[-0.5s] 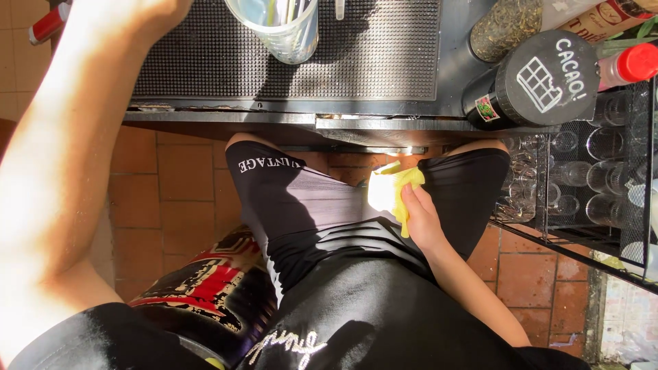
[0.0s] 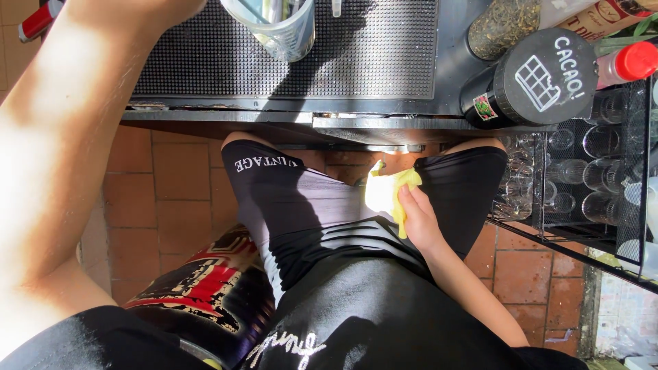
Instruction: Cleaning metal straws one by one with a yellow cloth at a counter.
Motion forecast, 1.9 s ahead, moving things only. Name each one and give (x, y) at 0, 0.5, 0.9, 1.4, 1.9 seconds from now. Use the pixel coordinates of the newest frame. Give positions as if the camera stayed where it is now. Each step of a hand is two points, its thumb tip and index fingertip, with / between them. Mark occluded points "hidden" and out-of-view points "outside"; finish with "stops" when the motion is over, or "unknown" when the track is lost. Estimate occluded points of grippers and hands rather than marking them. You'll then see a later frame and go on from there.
yellow cloth: (392, 195) (393, 192) (394, 189) (392, 188) (383, 162)
metal straw: hidden hidden (159, 6) (210, 24) (238, 42)
right hand: (404, 189)/(387, 182) (406, 185)/(387, 179) (407, 181)/(391, 174) (410, 172)/(389, 160) (410, 147)/(382, 136)

